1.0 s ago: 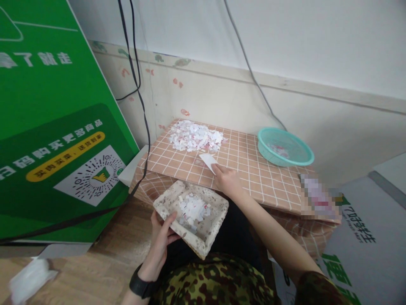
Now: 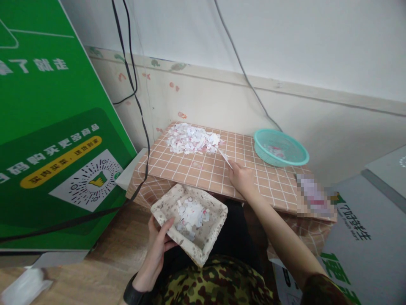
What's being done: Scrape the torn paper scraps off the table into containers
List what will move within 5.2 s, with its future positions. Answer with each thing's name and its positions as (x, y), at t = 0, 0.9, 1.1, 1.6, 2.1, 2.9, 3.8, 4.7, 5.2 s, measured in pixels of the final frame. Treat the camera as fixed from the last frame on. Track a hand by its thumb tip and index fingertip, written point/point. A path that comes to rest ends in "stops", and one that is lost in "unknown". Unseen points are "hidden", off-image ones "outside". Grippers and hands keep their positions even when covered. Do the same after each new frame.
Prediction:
floral fabric box: (190, 222) (186, 244) (184, 240) (180, 237) (179, 237) (191, 224) (198, 223) stops
white plastic scraper card: (226, 159) (249, 170) (245, 168) (294, 166) (265, 158) (228, 147) stops
left hand: (174, 217)/(159, 211) (162, 242)/(146, 227) (161, 238)/(149, 228) (162, 235)/(151, 227) (165, 234)/(152, 226) (174, 219)/(163, 217) (176, 212)/(168, 209) stops
right hand: (231, 168)/(227, 161) (258, 168)/(259, 167) (251, 170)/(252, 166) (307, 166)/(302, 166) unknown

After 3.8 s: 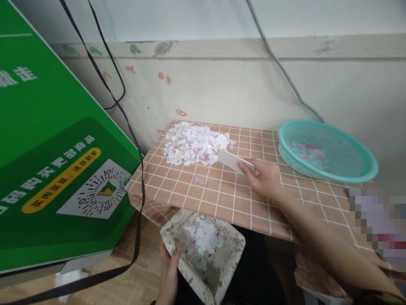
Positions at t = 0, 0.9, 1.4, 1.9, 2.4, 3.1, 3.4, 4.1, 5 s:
white plastic scraper card: (235, 163) (237, 156) (235, 160) (232, 163) (222, 166) (217, 174) (224, 163) (230, 157) (234, 160)
right hand: (240, 165)/(239, 164) (242, 160)/(242, 160) (242, 159)/(242, 161) (238, 160)/(238, 162) (231, 167)/(228, 165) (228, 180)/(220, 175) (233, 169)/(227, 164) (236, 159)/(234, 156) (241, 157)/(245, 163)

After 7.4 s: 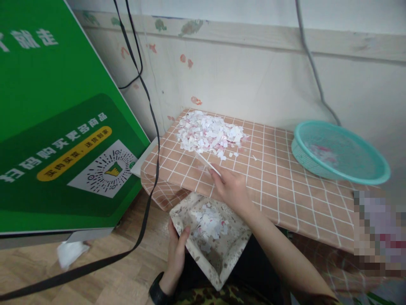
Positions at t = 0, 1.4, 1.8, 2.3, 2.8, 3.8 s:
white plastic scraper card: (208, 164) (261, 152) (248, 158) (241, 156) (237, 151) (252, 166)
right hand: (215, 173)/(210, 166) (270, 153)/(267, 153) (257, 158)/(255, 160) (249, 155)/(247, 155) (245, 149)/(244, 152) (262, 172)/(259, 168)

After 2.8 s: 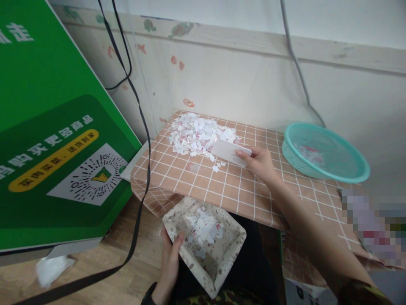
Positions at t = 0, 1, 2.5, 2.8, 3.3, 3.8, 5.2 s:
floral fabric box: (204, 241) (204, 240) (198, 235) (197, 234) (190, 231) stops
white plastic scraper card: (230, 153) (245, 169) (233, 199) (223, 199) (218, 191) (212, 203) (227, 167)
left hand: (178, 230)/(171, 219) (178, 231)/(171, 221) (180, 235)/(158, 220) (179, 233)/(156, 219) (171, 231)/(152, 219) (172, 232)/(154, 220) (173, 233)/(156, 219)
right hand: (238, 151)/(237, 155) (254, 174)/(252, 170) (243, 204)/(238, 199) (233, 201)/(229, 197) (226, 196)/(224, 193) (223, 206)/(220, 202) (235, 171)/(232, 168)

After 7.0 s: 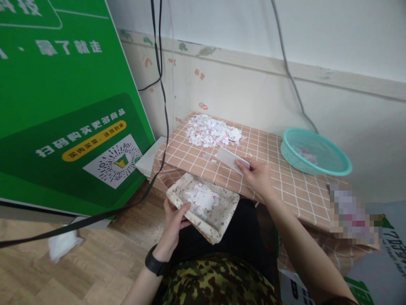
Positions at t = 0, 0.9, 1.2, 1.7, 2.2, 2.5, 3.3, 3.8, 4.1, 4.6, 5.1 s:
floral fabric box: (204, 206) (203, 207) (204, 206) (204, 205) (204, 205) (203, 206) (204, 206) (204, 206) (205, 209) (207, 211) (215, 212)
white plastic scraper card: (232, 161) (229, 152) (238, 160) (237, 169) (237, 181) (270, 157) (238, 189) (240, 156) (235, 148) (250, 136) (251, 137)
left hand: (189, 201)/(173, 193) (190, 201)/(174, 193) (190, 201)/(174, 194) (191, 201)/(175, 195) (191, 201)/(175, 195) (192, 201)/(174, 195) (193, 202)/(175, 196) (192, 202)/(174, 195) (193, 203)/(174, 197) (193, 202)/(180, 197) (199, 201)/(186, 196)
right hand: (238, 163)/(234, 162) (235, 154)/(233, 153) (246, 160)/(244, 162) (243, 171)/(239, 171) (246, 182)/(242, 179) (277, 159)/(276, 157) (243, 195)/(238, 191) (246, 161)/(243, 159) (239, 151)/(236, 147) (256, 138)/(255, 138) (256, 136)/(255, 140)

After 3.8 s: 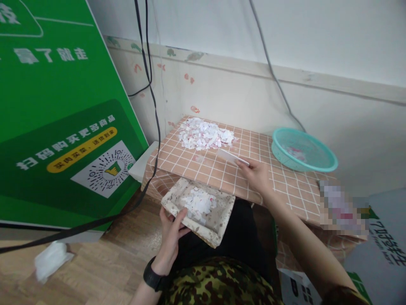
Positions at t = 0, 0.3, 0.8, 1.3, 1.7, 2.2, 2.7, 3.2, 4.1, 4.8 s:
floral fabric box: (199, 210) (200, 213) (203, 214) (211, 215) stops
white plastic scraper card: (232, 158) (227, 150) (241, 137) (242, 138) (242, 131) (242, 133) (235, 137) (235, 142) (231, 139) (234, 139)
left hand: (186, 207)/(168, 201) (187, 208)/(168, 203) (188, 207)/(175, 202) (194, 205)/(181, 201) stops
right hand: (238, 163)/(235, 161) (231, 153)/(228, 149) (247, 140)/(246, 139) (247, 138)/(247, 141) (246, 129)/(245, 131) (245, 130)/(246, 135) (240, 134)/(239, 138) (236, 138)/(236, 142) (237, 137)/(237, 141) (240, 136)/(240, 140)

